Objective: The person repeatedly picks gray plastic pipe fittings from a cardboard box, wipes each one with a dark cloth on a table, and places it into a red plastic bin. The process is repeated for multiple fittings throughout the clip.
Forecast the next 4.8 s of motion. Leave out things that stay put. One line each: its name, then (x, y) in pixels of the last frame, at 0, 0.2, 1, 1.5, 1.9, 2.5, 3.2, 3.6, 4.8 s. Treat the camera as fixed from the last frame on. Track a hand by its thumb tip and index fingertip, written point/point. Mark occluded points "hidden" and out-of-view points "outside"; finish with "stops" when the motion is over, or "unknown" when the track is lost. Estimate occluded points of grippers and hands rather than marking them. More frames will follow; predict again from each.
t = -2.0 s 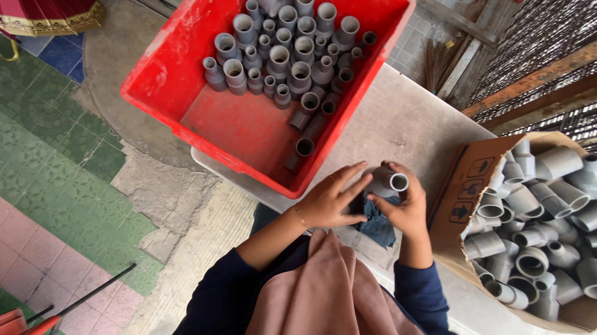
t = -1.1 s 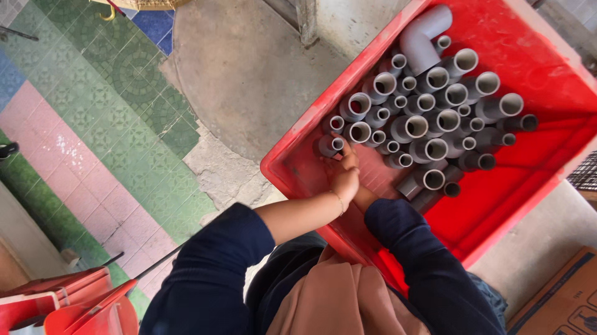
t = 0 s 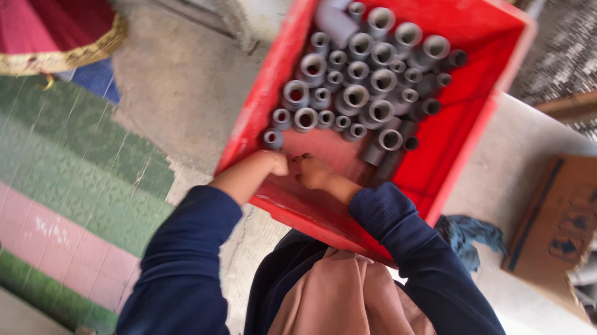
small gray pipe fitting: hidden hidden hidden outside outside (517, 235) (429, 227) (423, 229) (419, 228)
dark blue cloth: (469, 237) (469, 237) (469, 237) (469, 237) (469, 237) (469, 237) (485, 241) (471, 235) (491, 248)
left hand: (293, 155)/(288, 152) (329, 181)/(322, 162) (592, 259)/outside outside outside (515, 261)/(533, 218) (430, 250)/(441, 212) (422, 251)/(433, 214) (420, 249)/(425, 213)
right hand: (293, 180)/(292, 161) (331, 179)/(328, 158) outside outside outside (506, 264)/(522, 243) (512, 260)/(502, 249) (487, 227)/(511, 232) (433, 245)/(428, 236)

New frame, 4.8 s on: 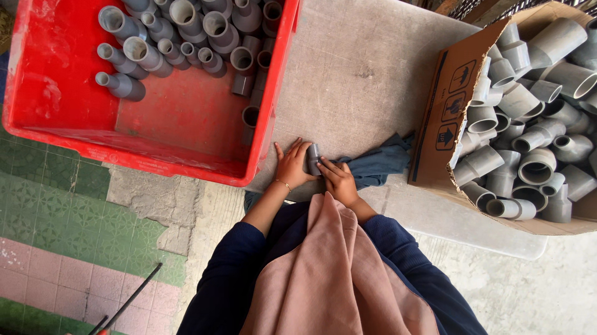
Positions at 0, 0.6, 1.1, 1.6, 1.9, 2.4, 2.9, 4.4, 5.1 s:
left hand: (319, 181)/(316, 141) (320, 181)/(315, 144) (319, 182)/(316, 143) (319, 180)/(317, 142) (319, 181)/(318, 139) (324, 181)/(329, 142) (325, 183)/(330, 141) (322, 179)/(316, 128) (319, 179)/(309, 131)
right hand: (320, 172)/(312, 162) (338, 173)/(325, 158) (322, 148)/(318, 139) (317, 153)/(312, 147) (328, 147)/(325, 140) (326, 162)/(317, 152) (325, 168)/(321, 162) (315, 170)/(310, 165) (330, 165)/(325, 159)

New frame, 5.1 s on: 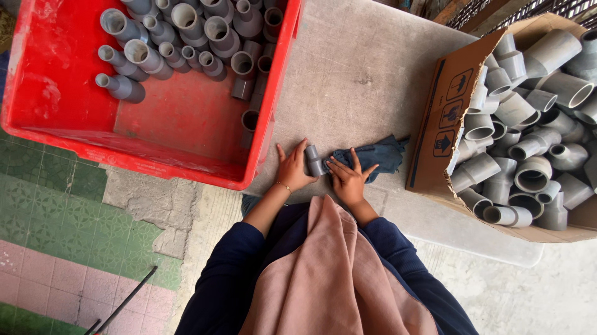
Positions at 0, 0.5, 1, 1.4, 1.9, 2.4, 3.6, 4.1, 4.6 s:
left hand: (318, 182)/(309, 134) (313, 182)/(301, 136) (315, 185)/(306, 134) (316, 184)/(305, 133) (321, 182)/(320, 129) (321, 184)/(325, 132) (326, 187)/(323, 138) (327, 188)/(323, 141) (329, 185)/(321, 132)
right hand: (329, 168)/(324, 162) (322, 161)/(316, 154) (309, 158)/(305, 151) (309, 161)/(305, 152) (315, 168)/(312, 161) (328, 160)/(328, 151) (325, 163)/(323, 157) (332, 171)/(332, 165) (317, 152)/(315, 147)

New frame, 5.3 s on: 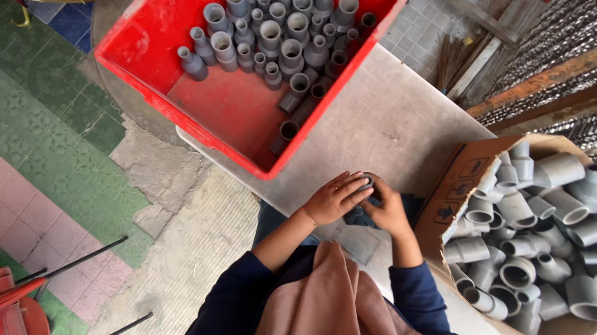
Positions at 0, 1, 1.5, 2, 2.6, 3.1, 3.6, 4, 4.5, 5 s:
small gray pipe fitting: (368, 184) (216, 73) (210, 70) stops
wide gray pipe fitting: (518, 273) (518, 273) (518, 273) (518, 273) (518, 273) (518, 273) (518, 273) (526, 270) (521, 262) (361, 200)
left hand: (360, 203)/(374, 194) (212, 95)/(209, 76) (211, 78)/(204, 77) (224, 121)/(221, 109) (404, 208)/(412, 184) (506, 283)/(541, 261) (521, 266)/(521, 268) (491, 279)/(512, 253) (494, 285)/(495, 225) (356, 247)/(351, 174)
right hand: (358, 203)/(362, 175) (215, 79)/(219, 63) (210, 79)/(214, 76) (234, 116)/(236, 103) (418, 200)/(430, 182) (510, 282)/(564, 274) (496, 270)/(540, 257) (528, 282)/(535, 276) (534, 272)/(535, 257) (373, 227)/(368, 217)

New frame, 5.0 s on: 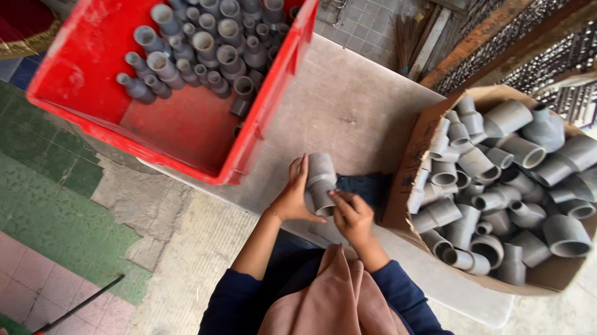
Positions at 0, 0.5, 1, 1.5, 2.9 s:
wide gray pipe fitting: (322, 183) (283, 169) (276, 171) (283, 175) (276, 186)
dark blue cloth: (364, 192) (355, 185) (333, 181) (344, 179) (329, 178)
left hand: (324, 230)/(306, 159) (287, 203)/(293, 148) (281, 206)/(273, 150) (286, 209)/(276, 154) (294, 215)/(271, 160)
right hand: (338, 207)/(329, 198) (318, 185)/(308, 166) (290, 175)/(289, 160) (292, 168)/(292, 158) (274, 178)/(265, 161)

